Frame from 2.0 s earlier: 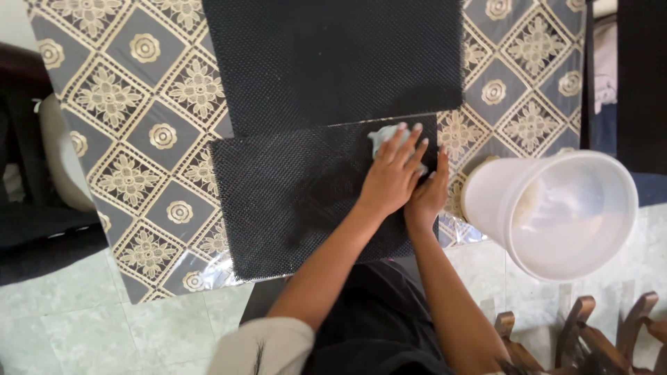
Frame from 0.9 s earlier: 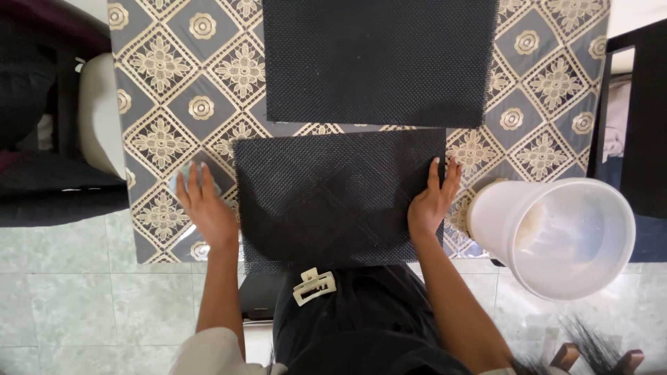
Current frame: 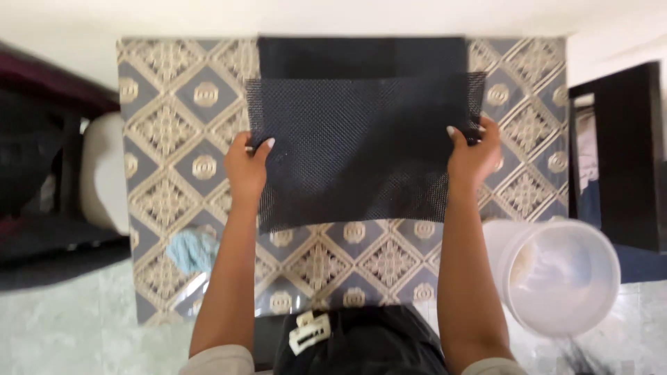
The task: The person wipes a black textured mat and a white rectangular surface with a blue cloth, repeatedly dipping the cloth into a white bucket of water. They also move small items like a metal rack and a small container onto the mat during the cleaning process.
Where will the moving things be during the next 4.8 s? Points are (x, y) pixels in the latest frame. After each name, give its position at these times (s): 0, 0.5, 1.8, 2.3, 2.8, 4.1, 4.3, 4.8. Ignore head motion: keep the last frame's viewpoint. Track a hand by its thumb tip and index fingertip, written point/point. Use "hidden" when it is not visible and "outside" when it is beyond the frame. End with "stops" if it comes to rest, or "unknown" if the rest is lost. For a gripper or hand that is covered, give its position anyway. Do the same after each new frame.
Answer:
black textured placemat: (361, 149) (360, 102) (378, 49) (373, 61) (377, 70) (368, 107) stops
black textured placemat: (362, 60) hidden (380, 48) (377, 66) (384, 81) (370, 106) (365, 108) hidden
light blue cloth: (193, 251) (193, 251) (193, 251) (193, 251) (193, 251) (193, 251) (193, 251) (216, 247)
left hand: (267, 137)/(260, 140) (282, 95)/(254, 77) (278, 126)/(271, 117) (280, 144)/(283, 131) (290, 150)/(283, 131) (285, 105)/(265, 91) (284, 113)/(251, 94) (199, 250)/(195, 236)
right hand: (450, 130)/(477, 120) (437, 93)/(477, 78) (435, 118)/(457, 106) (435, 128)/(450, 124) (432, 140)/(440, 152) (442, 103)/(469, 76) (436, 107)/(481, 76) (302, 210)/(297, 187)

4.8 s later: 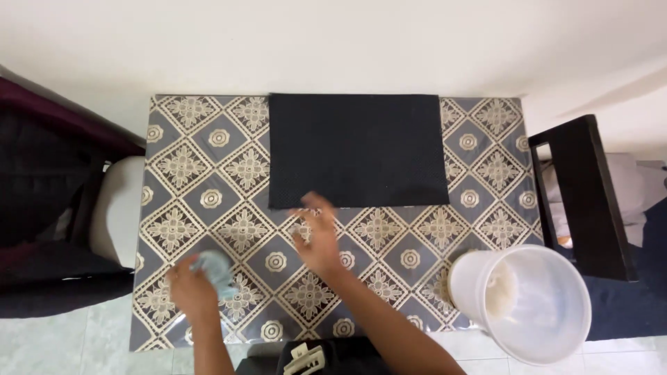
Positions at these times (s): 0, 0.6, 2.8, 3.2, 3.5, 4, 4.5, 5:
light blue cloth: (214, 273) (320, 168) (354, 148) (364, 186) (432, 192) (346, 139) (306, 118) (330, 180)
left hand: (198, 272)/(196, 258) (298, 161)/(304, 145) (304, 153)/(304, 139) (305, 152)/(304, 139) (305, 154)/(304, 141) (332, 153)/(329, 132) (313, 121)/(318, 101) (344, 180)/(353, 166)
right hand: (293, 232)/(290, 211) (306, 179)/(304, 169) (358, 154)/(350, 143) (367, 204)/(362, 197) (426, 193)/(425, 180) (371, 148)/(374, 133) (374, 157)/(378, 136) (374, 159)/(377, 137)

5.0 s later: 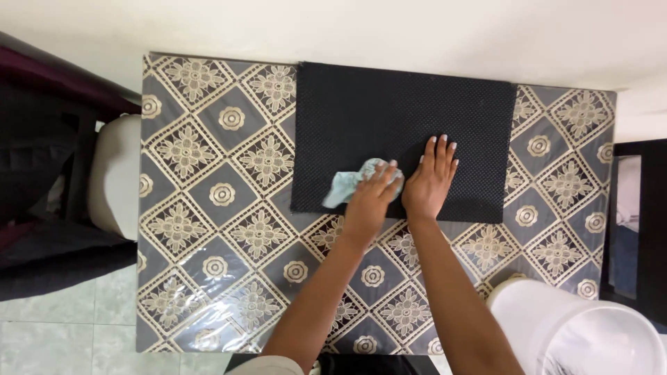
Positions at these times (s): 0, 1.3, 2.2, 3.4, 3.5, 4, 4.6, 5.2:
light blue cloth: (365, 182) (235, 237) (136, 320) (200, 340) (207, 324) (210, 292) (212, 213) (117, 134)
left hand: (385, 190)/(399, 174) (213, 241)/(214, 233) (76, 289)/(82, 288) (133, 362)/(131, 350) (167, 336)/(158, 325) (134, 305)/(132, 287) (141, 300)/(116, 256) (123, 307)/(114, 254)
right hand: (424, 163)/(433, 137) (415, 163)/(423, 142) (185, 340)/(185, 304) (270, 339)/(284, 321) (261, 341)/(275, 317) (188, 326)/(178, 299) (173, 206)/(212, 174) (67, 157)/(97, 111)

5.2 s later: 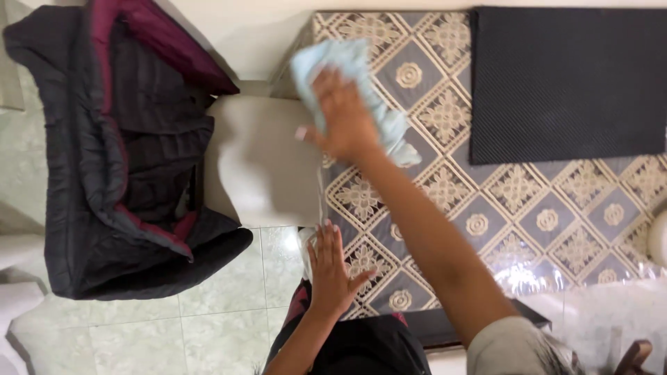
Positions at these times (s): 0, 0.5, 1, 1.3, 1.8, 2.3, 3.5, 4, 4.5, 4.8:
black textured placemat: (571, 85) (571, 85) (571, 85) (571, 85) (571, 85) (571, 85) (595, 101) (603, 116) stops
light blue cloth: (346, 99) (432, 226) (580, 238) (462, 251) (420, 271) (439, 279) outside outside outside outside
translucent white bucket: (660, 237) (660, 237) (660, 237) (660, 237) (660, 237) (660, 237) outside outside outside outside
left hand: (373, 274)/(335, 226) (386, 280)/(346, 235) (386, 271)/(341, 237) (399, 277)/(353, 241) (443, 311)/(424, 264) (471, 313)/(447, 253) outside outside outside outside
right hand: (297, 129)/(318, 77) (409, 242)/(415, 216) (541, 230)/(581, 223) (427, 270)/(455, 243) (531, 302)/(529, 277) outside outside outside outside outside

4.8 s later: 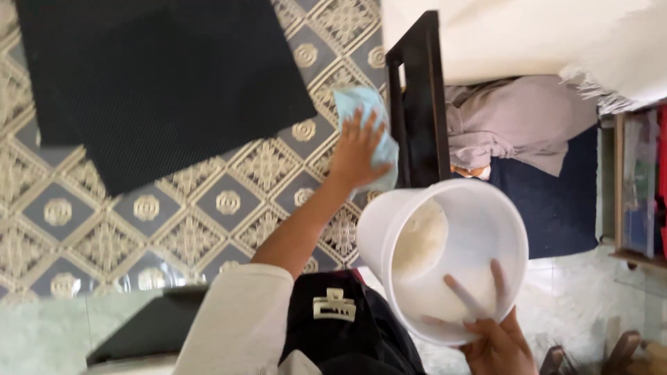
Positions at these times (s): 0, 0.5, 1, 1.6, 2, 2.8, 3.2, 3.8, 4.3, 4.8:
black textured placemat: (177, 78) (177, 78) (177, 78) (177, 78) (177, 78) (177, 78) (177, 78) (177, 78) (161, 76) (169, 77)
light blue cloth: (365, 135) (339, 234) (262, 272) (272, 366) outside outside stops
translucent white bucket: (443, 255) (432, 253) (334, 281) outside outside outside outside stops
left hand: (391, 169)/(385, 124) (363, 278)/(359, 247) (272, 296)/(274, 279) outside outside outside outside (149, 257)/(121, 244) (117, 166)/(73, 154) (73, 135)/outside
right hand: (471, 326)/(500, 264) (473, 337)/(486, 265) (379, 353)/(364, 287) outside/(248, 370) outside outside outside (225, 170)/(224, 141) (210, 169)/(209, 130) (229, 148)/(252, 83)

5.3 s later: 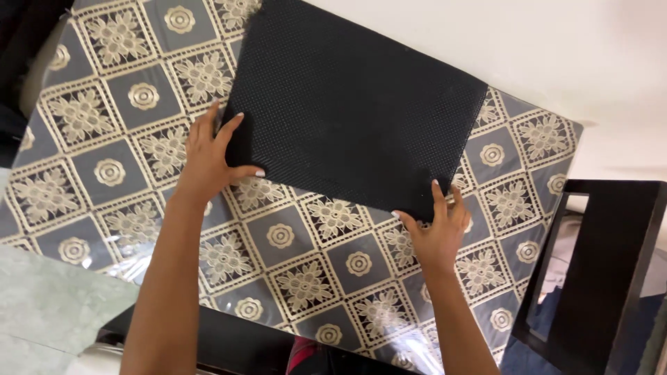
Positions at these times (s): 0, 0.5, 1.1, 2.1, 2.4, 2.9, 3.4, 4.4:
black textured placemat: (352, 109) (357, 105) (359, 104) (365, 73) stops
left hand: (263, 173)/(242, 113) (248, 149)/(243, 118) (232, 147)/(225, 136) outside outside outside outside outside
right hand: (395, 215)/(434, 183) (387, 208)/(418, 188) (390, 209)/(414, 191) outside outside outside outside outside

